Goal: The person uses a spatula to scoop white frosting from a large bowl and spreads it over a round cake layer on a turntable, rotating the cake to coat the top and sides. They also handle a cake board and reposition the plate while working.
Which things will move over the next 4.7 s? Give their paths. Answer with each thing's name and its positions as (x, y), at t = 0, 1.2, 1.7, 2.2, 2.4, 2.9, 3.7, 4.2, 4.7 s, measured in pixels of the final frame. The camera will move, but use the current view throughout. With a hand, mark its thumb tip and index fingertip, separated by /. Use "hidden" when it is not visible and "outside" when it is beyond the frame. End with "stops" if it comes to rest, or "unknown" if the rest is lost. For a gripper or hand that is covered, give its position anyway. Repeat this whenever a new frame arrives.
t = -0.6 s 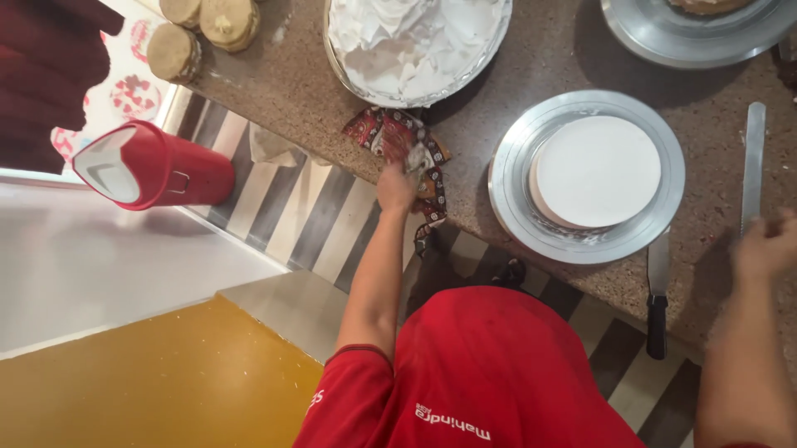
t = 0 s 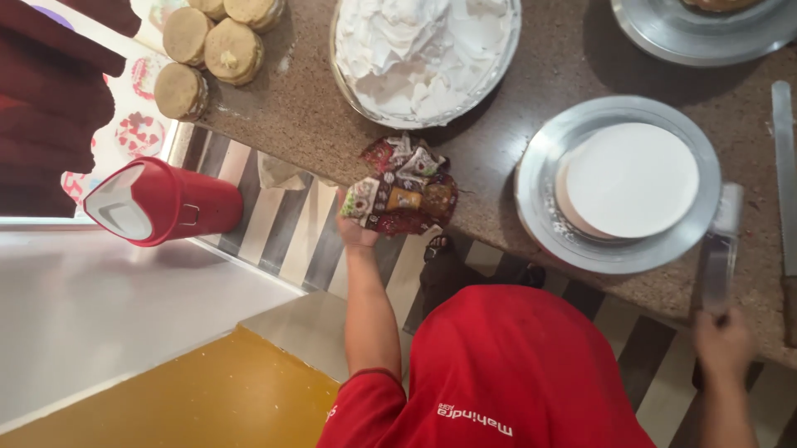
patterned red cloth: (401, 190) (435, 163) (445, 161) stops
black-handled icing spatula: (717, 276) (581, 403) outside (622, 304) (607, 293) (606, 290) (608, 286) (621, 292) outside
metal turntable with white frosted cake: (619, 184) (619, 184) (615, 163) (619, 170) (616, 171) (619, 175) (620, 175) (621, 173) (629, 200)
left hand: (350, 189)/(369, 182) (429, 168)/(432, 170) (522, 136)/(539, 146) (547, 322)/(582, 306) (557, 328)/(601, 298) (562, 318)/(596, 287) (568, 315)/(603, 288) (557, 309)/(592, 285) (536, 245)/(517, 181)
right hand: (706, 311)/(718, 312) (571, 444)/(583, 439) outside (611, 322)/(627, 311) (599, 308)/(617, 295) (602, 301)/(619, 288) (603, 298)/(620, 285) (607, 308)/(624, 296) outside

